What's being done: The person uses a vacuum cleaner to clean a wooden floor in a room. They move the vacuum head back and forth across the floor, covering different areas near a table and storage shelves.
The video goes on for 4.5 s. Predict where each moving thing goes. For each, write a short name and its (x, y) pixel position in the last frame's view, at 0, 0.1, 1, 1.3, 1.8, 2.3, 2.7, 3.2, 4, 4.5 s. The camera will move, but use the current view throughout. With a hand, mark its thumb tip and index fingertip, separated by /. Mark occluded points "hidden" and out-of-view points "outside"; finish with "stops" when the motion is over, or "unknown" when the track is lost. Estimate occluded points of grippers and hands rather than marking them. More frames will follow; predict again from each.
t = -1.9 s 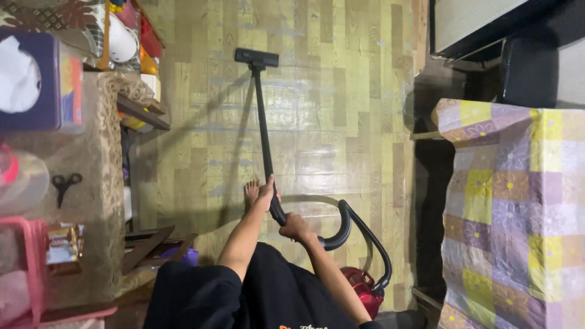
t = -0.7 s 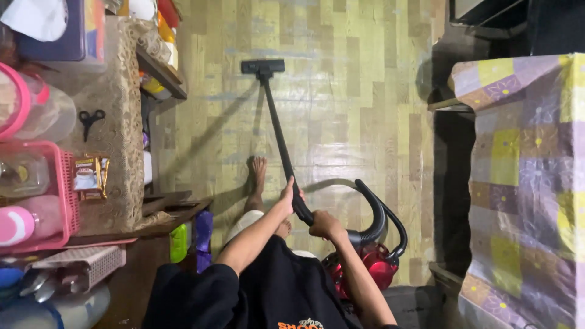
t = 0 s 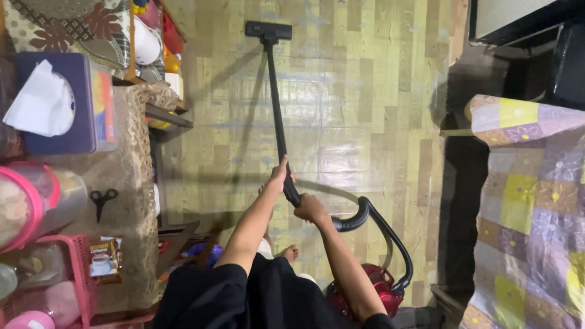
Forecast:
vacuum cleaner with black wand and hose: (279, 128) (279, 121) (291, 204) (302, 238) (290, 200) (274, 131) (267, 114) (268, 157) (300, 242) (271, 196)
left hand: (288, 156)/(294, 172) (287, 149)/(293, 164) (302, 233)/(308, 248) (317, 269)/(322, 284) (302, 228)/(308, 240) (283, 167)/(291, 183) (277, 145)/(282, 160) (285, 188)/(276, 198) (316, 270)/(323, 282) (285, 222)/(292, 235)
right hand: (295, 212)/(300, 209) (292, 205)/(298, 202) (315, 290)/(317, 282) outside/(334, 325) (319, 284)/(319, 277) (298, 223)/(299, 219) (286, 203)/(286, 200) (291, 246)/(290, 244) (339, 320)/(338, 313) (296, 282)/(301, 280)

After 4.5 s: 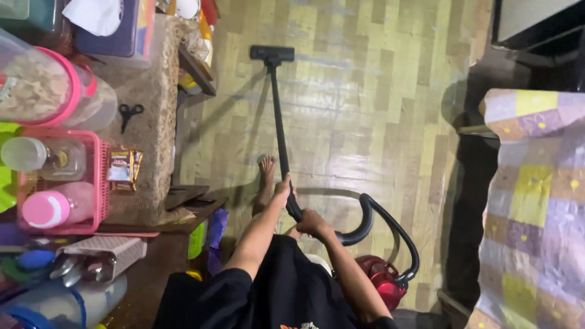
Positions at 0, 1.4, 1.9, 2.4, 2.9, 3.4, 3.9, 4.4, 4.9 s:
vacuum cleaner with black wand and hose: (281, 142) (279, 133) (296, 181) (280, 141) (254, 68) (252, 71) (261, 135) (276, 179) (263, 137)
left hand: (291, 172)/(296, 186) (294, 171)/(287, 182) (311, 216)/(316, 232) (292, 173)/(298, 187) (264, 95)/(267, 120) (261, 104)/(267, 125) (271, 171)/(260, 156) (288, 214)/(297, 233) (276, 173)/(281, 190)
right hand: (295, 227)/(301, 228) (297, 222)/(298, 222) (330, 269)/(330, 265) (310, 226)/(311, 224) (272, 153)/(275, 158) (261, 157)/(267, 160) (273, 227)/(281, 225) (307, 278)/(308, 276) (283, 230)/(288, 224)

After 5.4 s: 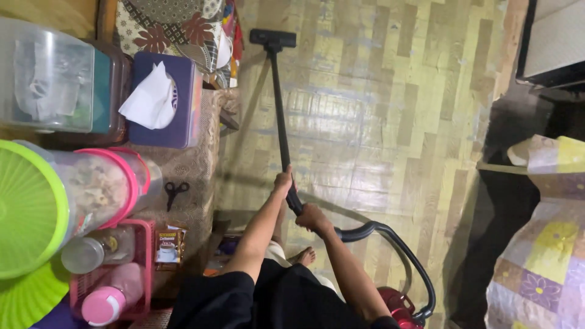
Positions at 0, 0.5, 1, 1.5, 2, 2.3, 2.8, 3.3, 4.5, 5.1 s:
vacuum cleaner with black wand and hose: (282, 130) (277, 127) (281, 186) (294, 241) (289, 236) (286, 203) (279, 124) (284, 131) (300, 254) (290, 186)
left hand: (292, 164)/(298, 183) (283, 163)/(289, 181) (289, 218)/(296, 235) (300, 268)/(307, 283) (295, 263)/(299, 278) (292, 232)/(298, 250) (285, 158)/(290, 176) (290, 170)/(294, 188) (309, 284)/(313, 297) (301, 224)/(288, 215)
right hand: (296, 222)/(301, 225) (287, 220)/(291, 223) (294, 278)/(299, 272) outside outside/(307, 321) (297, 298)/(302, 289) (288, 212)/(293, 209) (294, 225)/(298, 222) outside (296, 277)/(308, 269)

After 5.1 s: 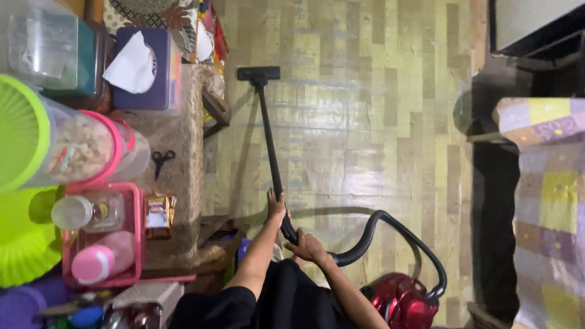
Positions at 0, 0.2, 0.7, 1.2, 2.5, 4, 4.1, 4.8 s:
vacuum cleaner with black wand and hose: (271, 155) (269, 131) (264, 103) (282, 165) (285, 158) (300, 199) (301, 211) (298, 191)
left hand: (286, 192)/(273, 187) (283, 162)/(289, 184) (278, 138)/(284, 156) (294, 190)/(281, 190) (295, 197)/(284, 189) (313, 234)/(303, 232) (314, 247)/(305, 246) (304, 226)/(293, 224)
right hand: (284, 243)/(297, 237) (280, 207)/(293, 207) (272, 175)/(285, 180) (301, 250)/(311, 254) (291, 243)/(306, 252) (311, 286)/(326, 284) (316, 300)/(329, 299) (300, 280)/(314, 279)

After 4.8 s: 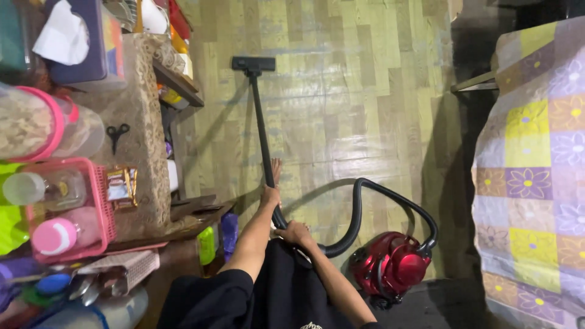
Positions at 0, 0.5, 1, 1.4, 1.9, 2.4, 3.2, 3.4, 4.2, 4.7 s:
vacuum cleaner with black wand and hose: (264, 148) (257, 73) (264, 65) (272, 110) (296, 188) (286, 162) (281, 68) (278, 52) (302, 164) (311, 184)
left hand: (277, 184)/(267, 185) (269, 115)/(265, 122) (277, 97)/(277, 106) (284, 145)/(280, 155) (320, 236)/(308, 234) (301, 207)/(295, 207) (297, 106)/(295, 115) (292, 91)/(292, 99) (320, 206)/(318, 210) (334, 225)/(311, 203)
right hand: (270, 232)/(288, 231) (260, 148)/(277, 157) (280, 137)/(294, 137) (288, 199)/(301, 197) (316, 287)/(327, 282) (297, 255)/(306, 243) (299, 141)/(305, 136) (292, 121)/(302, 118) (325, 256)/(330, 245) (323, 275)/(328, 263)

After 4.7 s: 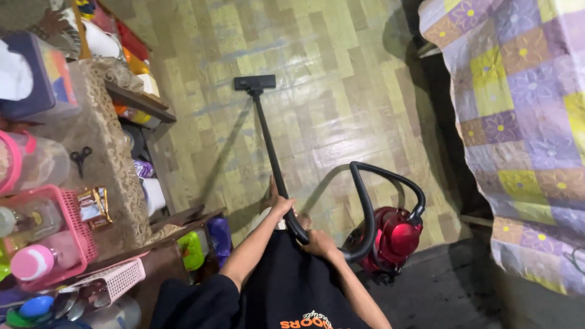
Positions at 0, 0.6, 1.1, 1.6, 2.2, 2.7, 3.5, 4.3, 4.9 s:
vacuum cleaner with black wand and hose: (274, 164) (252, 93) (237, 56) (258, 97) (295, 156) (290, 141) (261, 48) (288, 111) (312, 152)
left hand: (301, 198)/(278, 183) (270, 130)/(270, 136) (255, 97)/(257, 102) (281, 140)/(281, 145) (320, 196)/(317, 203) (314, 180)/(310, 185) (286, 82)/(287, 92) (312, 147)/(313, 153) (334, 187)/(329, 193)
right hand: (301, 247)/(306, 236) (277, 177)/(286, 171) (256, 127)/(266, 126) (288, 183)/(299, 174) (331, 244)/(335, 235) (321, 224)/(326, 216) (293, 117)/(300, 111) (321, 187)/(327, 180) (350, 235)/(350, 225)

